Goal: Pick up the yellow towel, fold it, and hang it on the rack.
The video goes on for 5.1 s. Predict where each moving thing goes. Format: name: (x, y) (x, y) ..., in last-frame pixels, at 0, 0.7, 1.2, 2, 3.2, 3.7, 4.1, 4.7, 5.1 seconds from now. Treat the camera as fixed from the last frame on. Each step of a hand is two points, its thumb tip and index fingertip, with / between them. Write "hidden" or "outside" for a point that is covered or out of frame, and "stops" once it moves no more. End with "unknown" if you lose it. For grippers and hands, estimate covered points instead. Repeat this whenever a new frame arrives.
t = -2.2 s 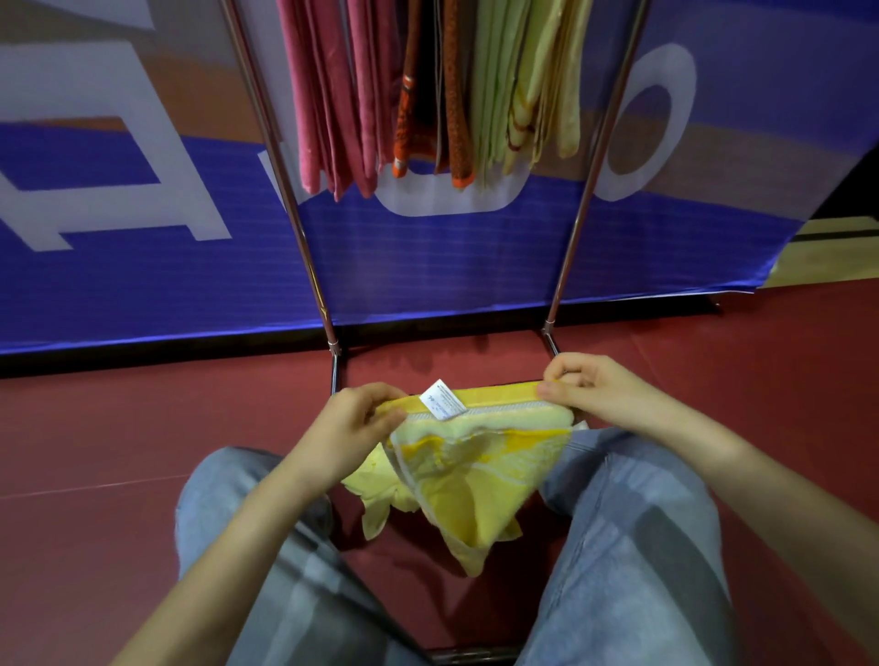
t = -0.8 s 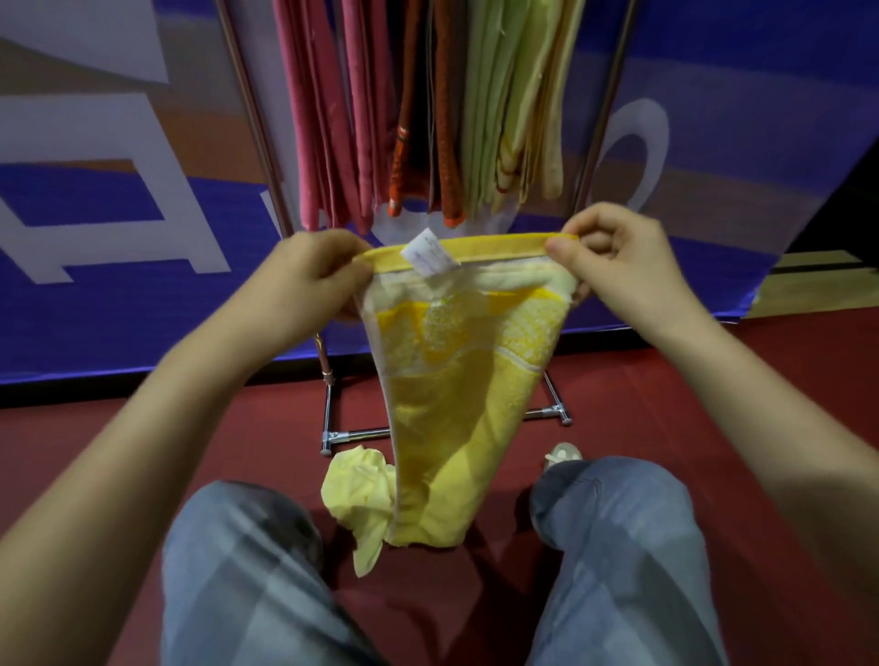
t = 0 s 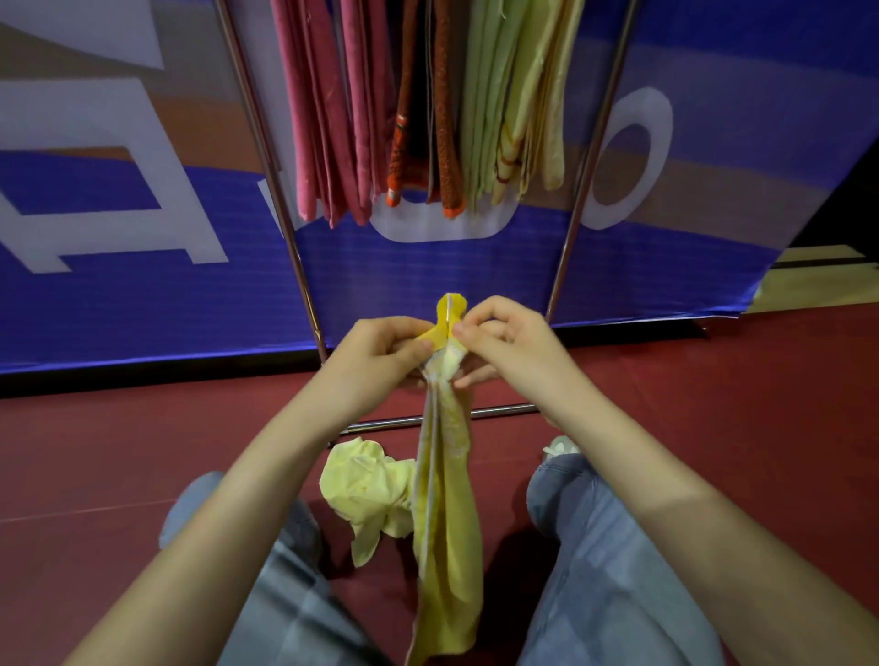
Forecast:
bright yellow patterned towel: (446, 474) (432, 476) (450, 395) (416, 390) (420, 453) (416, 444) (421, 409) (492, 439) (463, 412)
left hand: (433, 335)/(455, 338) (423, 362)/(448, 359) (400, 252)/(417, 251) (397, 214)/(400, 205) (442, 355)/(446, 356) (446, 320)/(416, 367) (342, 308)/(345, 348) (493, 333)/(500, 356) (455, 315)/(439, 354)
right hand: (452, 318)/(459, 334) (471, 357)/(468, 320) (458, 255)/(469, 255) (449, 278)/(432, 272) (421, 416)/(409, 420) (463, 414)/(442, 433) (487, 370)/(470, 386) (514, 348)/(462, 383) (511, 323)/(485, 363)

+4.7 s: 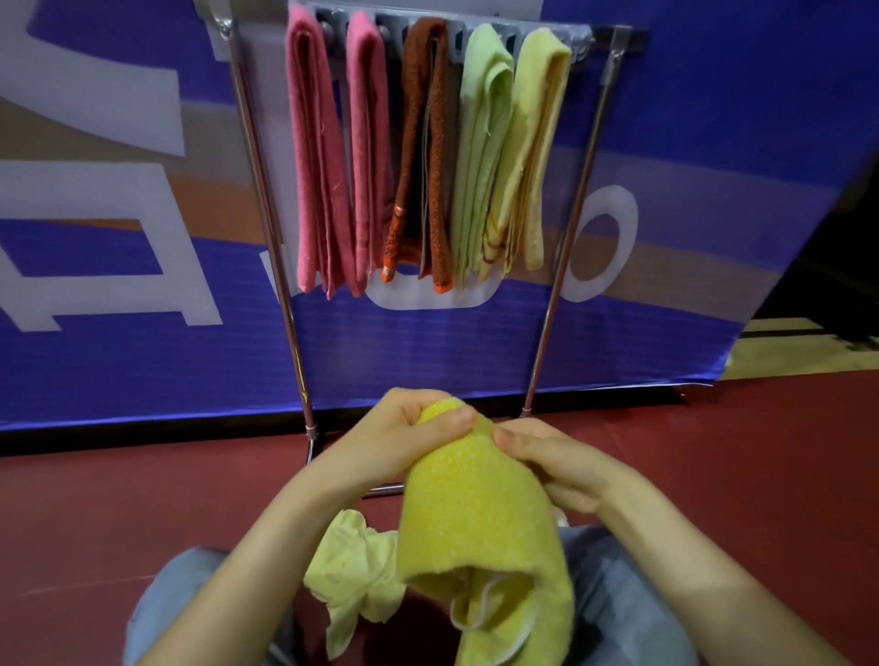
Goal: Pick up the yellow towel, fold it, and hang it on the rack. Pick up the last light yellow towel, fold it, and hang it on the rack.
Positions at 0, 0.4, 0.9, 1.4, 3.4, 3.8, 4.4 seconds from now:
bright yellow patterned towel: (481, 522) (452, 491) (464, 476) (512, 389) hidden (567, 184) (567, 184)
left hand: (481, 418)/(488, 438) (446, 399)/(431, 434) (463, 365)/(461, 403) (514, 320)/(540, 341) unknown
right hand: (501, 437)/(452, 463) (497, 404)/(474, 442) (493, 381)/(459, 411) (538, 326)/(478, 344) unknown

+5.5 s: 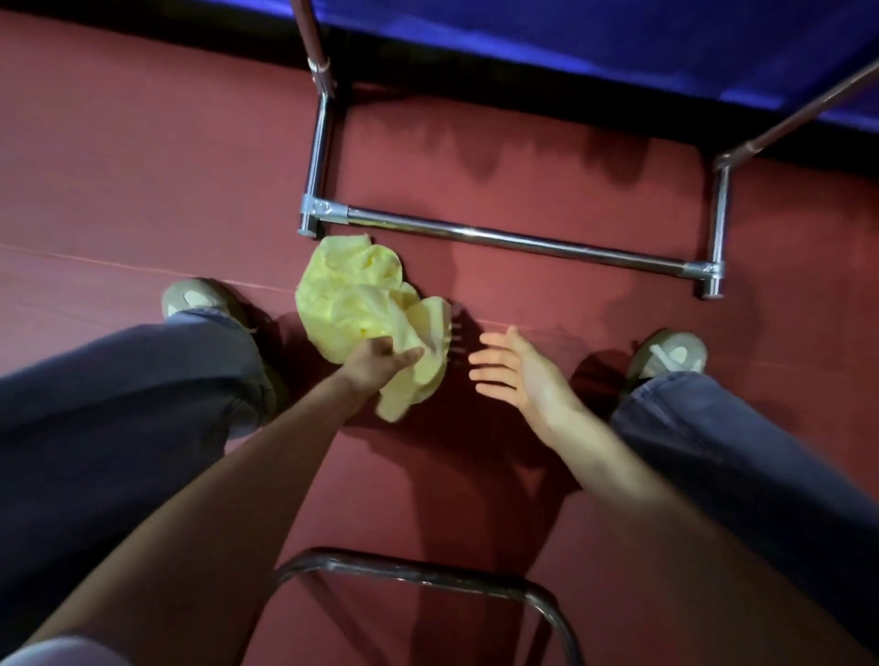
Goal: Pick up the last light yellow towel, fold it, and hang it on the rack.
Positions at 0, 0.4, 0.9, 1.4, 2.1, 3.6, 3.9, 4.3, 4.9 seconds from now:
light yellow towel: (368, 316) (437, 445) hidden hidden hidden hidden hidden hidden hidden
left hand: (421, 352)/(413, 357) (467, 316)/(493, 366) unknown
right hand: (505, 329)/(472, 341) (474, 388)/(507, 434) unknown

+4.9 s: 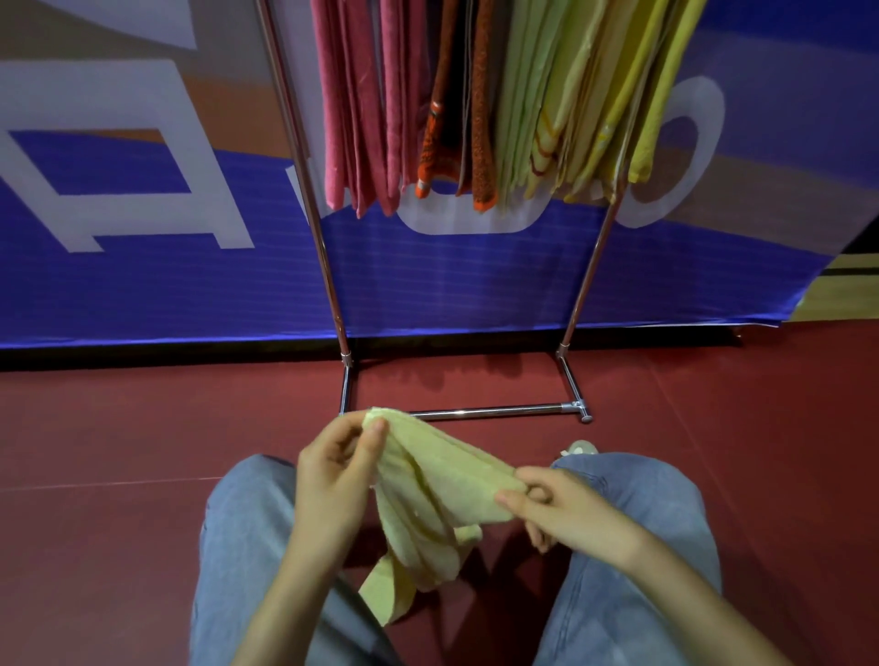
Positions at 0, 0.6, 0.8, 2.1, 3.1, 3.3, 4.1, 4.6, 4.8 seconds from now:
light yellow towel: (429, 501) (449, 394) (469, 397) (463, 505) (466, 501) (460, 504) (420, 434) (442, 481) (483, 502)
left hand: (389, 422)/(400, 432) (330, 267)/(356, 289) (348, 275)/(371, 296) (460, 429)/(472, 419) (498, 468)/(480, 410) (484, 446)/(470, 432) (426, 306)/(423, 315) (388, 416)/(366, 418) (471, 415)/(479, 416)
right hand: (488, 490)/(509, 512) (556, 258)/(579, 262) (564, 247)/(585, 253) (486, 396)/(478, 411) (473, 423)/(466, 432) (480, 436)/(468, 432) (458, 528)/(447, 515) (469, 458)/(470, 474) (466, 431)/(460, 442)

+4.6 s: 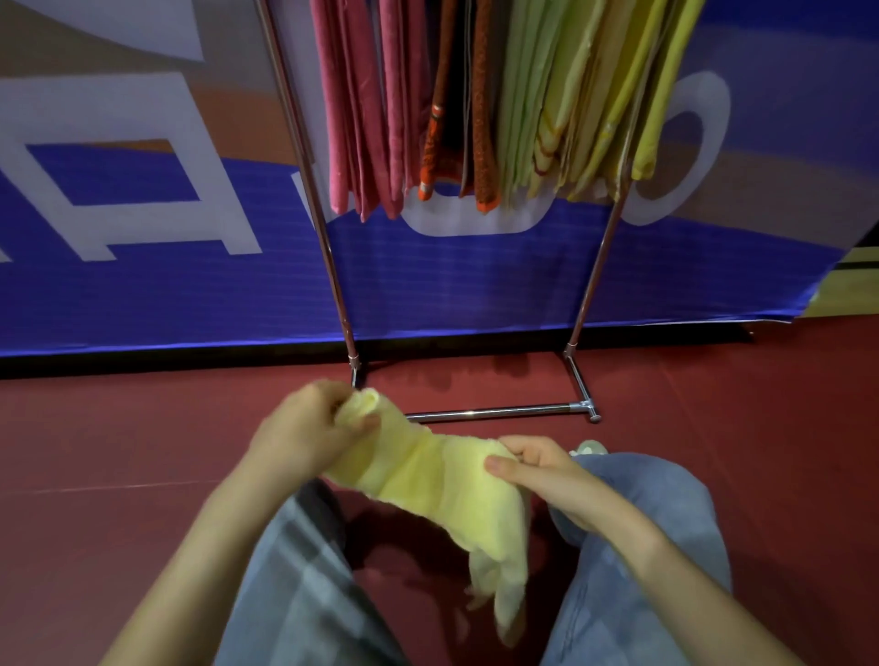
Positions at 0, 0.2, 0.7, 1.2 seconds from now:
light yellow towel: (446, 481) (486, 501) (465, 473) (469, 475)
left hand: (391, 416)/(370, 419) (473, 414)/(481, 415) (452, 347)/(449, 382) (455, 327)/(494, 361)
right hand: (471, 457)/(475, 473) (468, 430)/(462, 441) (516, 445)/(487, 469) (475, 328)/(428, 351)

